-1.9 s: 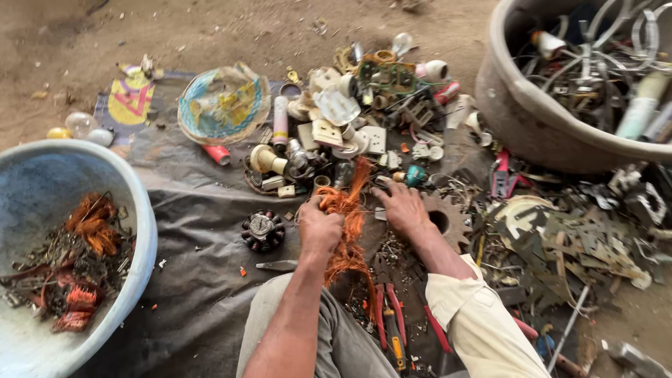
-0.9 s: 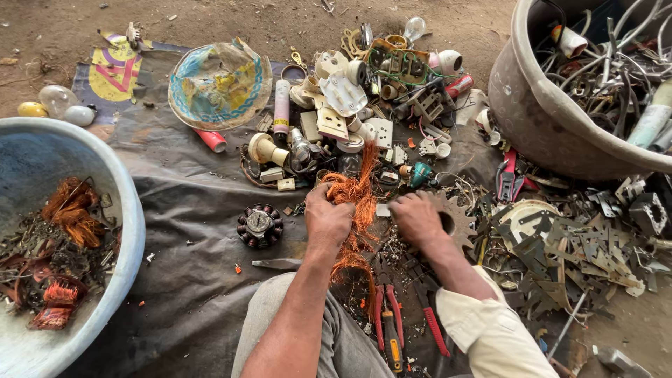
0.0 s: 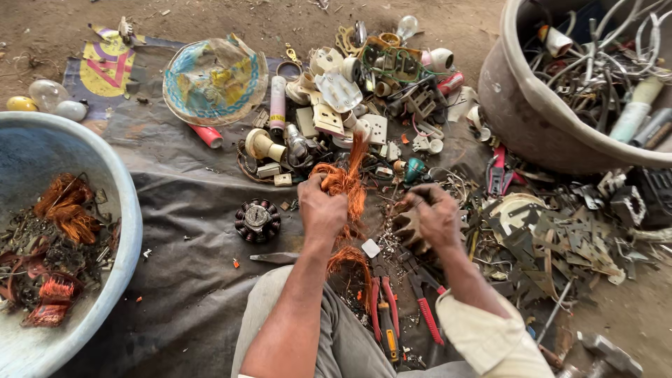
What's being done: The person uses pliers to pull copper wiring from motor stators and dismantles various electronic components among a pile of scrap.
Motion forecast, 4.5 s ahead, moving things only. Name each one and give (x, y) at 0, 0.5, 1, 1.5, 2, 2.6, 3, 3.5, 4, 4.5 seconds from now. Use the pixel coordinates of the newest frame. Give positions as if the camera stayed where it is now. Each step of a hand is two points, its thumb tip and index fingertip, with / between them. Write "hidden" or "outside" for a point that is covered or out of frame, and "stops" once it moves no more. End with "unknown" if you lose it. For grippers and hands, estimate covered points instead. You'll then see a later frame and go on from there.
copper wire bundle: (343, 189) (351, 192) (357, 187) (347, 190) (398, 215) (353, 182) (364, 185) (380, 210) (388, 236) (445, 241)
left hand: (348, 200)/(333, 183) (349, 200)/(336, 181) (358, 192)/(336, 180) (347, 188)/(323, 176) (411, 226)/(397, 205) (359, 187)/(343, 175) (369, 196)/(361, 176) (391, 218)/(386, 204) (388, 226)/(392, 220) (453, 269)/(440, 253)
right hand: (412, 195)/(409, 193) (410, 214)/(404, 201) (393, 235)/(393, 235) (364, 255)/(366, 256) (405, 225)/(394, 229) (355, 294)/(343, 279) (402, 251)/(399, 251) (412, 262)/(409, 241) (378, 264)/(410, 219) (437, 239)/(443, 232)

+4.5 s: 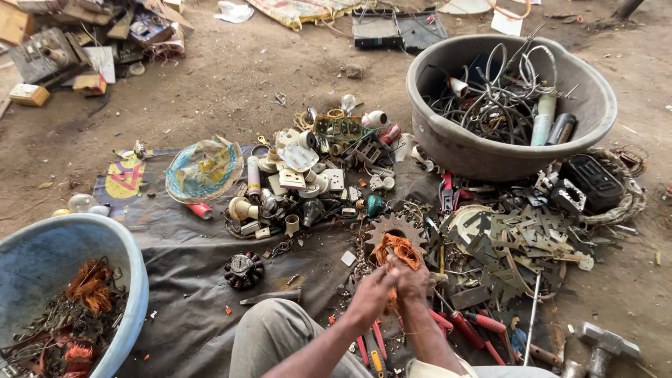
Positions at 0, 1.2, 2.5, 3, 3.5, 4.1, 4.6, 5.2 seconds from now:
copper wire bundle: (396, 255) (379, 279) (388, 297) (394, 273) (397, 273) (401, 271) (405, 283) (267, 228)
left hand: (395, 273)/(393, 266) (397, 298)/(374, 288) (398, 330)/(389, 291) (379, 300)/(375, 268) (378, 282)/(368, 261) (391, 287)/(380, 280) (340, 238)/(340, 240) (288, 227)/(279, 221)
right hand: (393, 256)/(400, 250) (383, 255)/(386, 265) (393, 259)/(393, 277) (395, 256)/(395, 253) (403, 247)/(403, 264) (388, 268)/(393, 263) (415, 247)/(410, 257) (331, 276)/(343, 273)

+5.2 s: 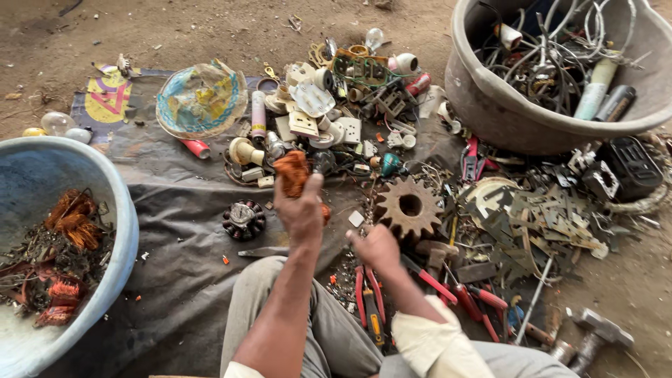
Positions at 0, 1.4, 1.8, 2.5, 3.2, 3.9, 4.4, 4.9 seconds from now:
copper wire bundle: (294, 175) (332, 186) (349, 210) (331, 191) (361, 211) (367, 202) (371, 218) (370, 210)
left hand: (318, 178)/(307, 169) (336, 180)/(337, 167) (351, 190)/(359, 191) (341, 180)/(339, 170) (362, 195)/(368, 189) (384, 208)/(375, 187) (386, 218)/(384, 203) (382, 217)/(375, 204)
right hand: (349, 232)/(360, 229) (347, 190)/(346, 187) (368, 213)/(365, 193) (380, 258)/(388, 260) (391, 232)/(372, 217) (393, 221)/(379, 218) (439, 254)/(441, 258) (412, 250)/(419, 251)

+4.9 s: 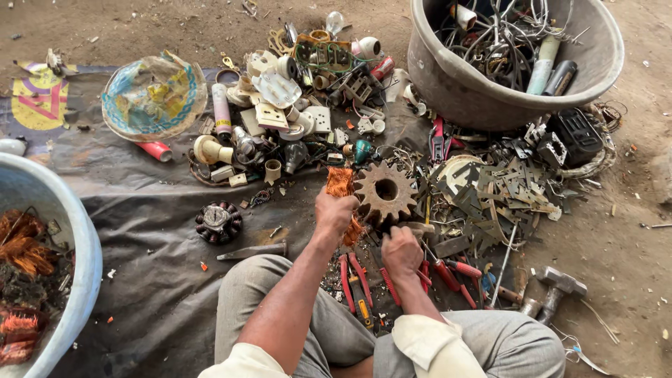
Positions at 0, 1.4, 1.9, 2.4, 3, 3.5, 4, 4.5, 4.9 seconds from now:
copper wire bundle: (342, 200) (382, 203) (503, 44) hidden hidden hidden hidden hidden hidden
dark round motor stator: hidden hidden hidden hidden hidden hidden (287, 175) (309, 201) (319, 206)
left hand: (354, 205)/(347, 193) (355, 181)/(367, 194) (323, 173)/(332, 184) (305, 171)/(306, 177) (237, 179)/(237, 173) (193, 195)/(200, 187) (271, 164)/(271, 162) (295, 176)/(304, 185) (305, 184)/(302, 187)
right hand: (386, 234)/(392, 234) (380, 200)/(377, 204) (525, 60)/(525, 68) (349, 194)/(352, 181) (325, 195)/(328, 182) (265, 170)/(250, 139) (285, 178)/(290, 169) (323, 187)/(316, 199) (339, 200)/(338, 198)

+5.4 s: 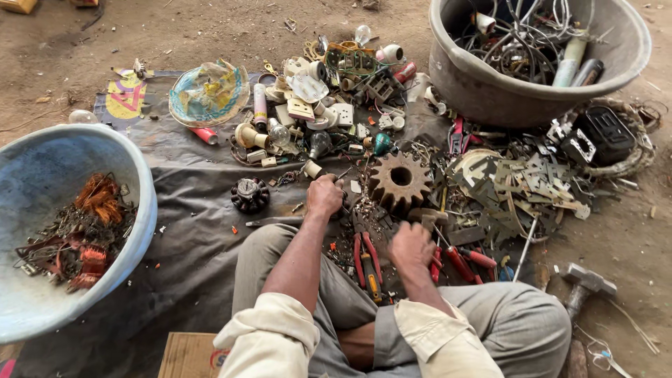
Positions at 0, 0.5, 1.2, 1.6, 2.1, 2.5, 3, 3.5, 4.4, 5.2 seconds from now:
red-handled cutting pliers: (396, 212) (394, 211) (358, 225) (358, 230) (352, 224) (355, 225) (352, 230) (347, 224) (379, 226) (393, 236)
left hand: (343, 179)/(335, 178) (340, 170)/(339, 176) (335, 172)/(342, 179) (342, 183)/(342, 195) (331, 170)/(336, 177) (326, 167)/(331, 175) (330, 170)/(332, 177) (331, 170)/(334, 178) (338, 160)/(345, 167) (349, 204)/(342, 191)
right hand: (395, 240)/(404, 233) (391, 245)/(385, 237) (368, 239)/(354, 233) (359, 236)/(349, 238) (345, 237)/(353, 246) (351, 237)/(353, 244) (348, 237)/(350, 241) (348, 234)/(349, 227) (372, 231)/(384, 219) (454, 210)/(458, 203)

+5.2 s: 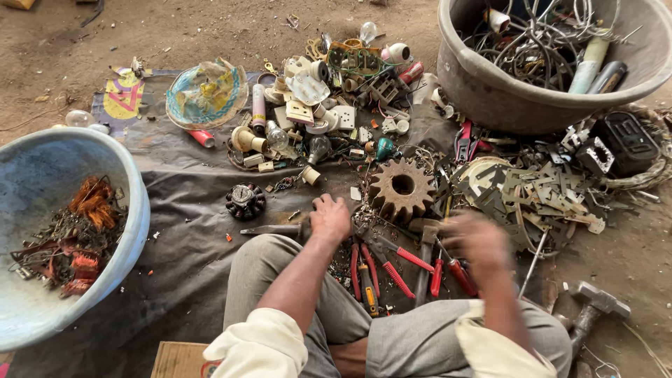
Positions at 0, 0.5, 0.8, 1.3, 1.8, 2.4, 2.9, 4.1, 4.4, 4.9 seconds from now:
red-handled cutting pliers: (391, 255) (385, 249) (388, 222) (361, 233) (357, 242) (364, 242) (365, 245) (354, 248) (365, 238) (367, 240)
dark round motor stator: (336, 224) (342, 184) (338, 178) (333, 174) (338, 177) (338, 186) (339, 189) (334, 175) (322, 168) (324, 173)
left hand: (344, 216)/(337, 202) (322, 169)/(348, 162) (314, 152)/(351, 155) (321, 157)/(345, 156) (329, 161)/(348, 160) (350, 171)/(352, 173) (352, 177)/(351, 177) (314, 163)/(341, 160) (303, 157)/(329, 153) (313, 157)/(333, 159)
right hand: (455, 228)/(459, 219) (377, 256)/(389, 260) (388, 258)/(380, 237) (373, 271)/(362, 253) (369, 276)/(355, 257) (381, 276)/(361, 256) (385, 277)/(366, 257) (365, 265)/(365, 256) (379, 273)/(370, 262) (379, 271)/(373, 261)

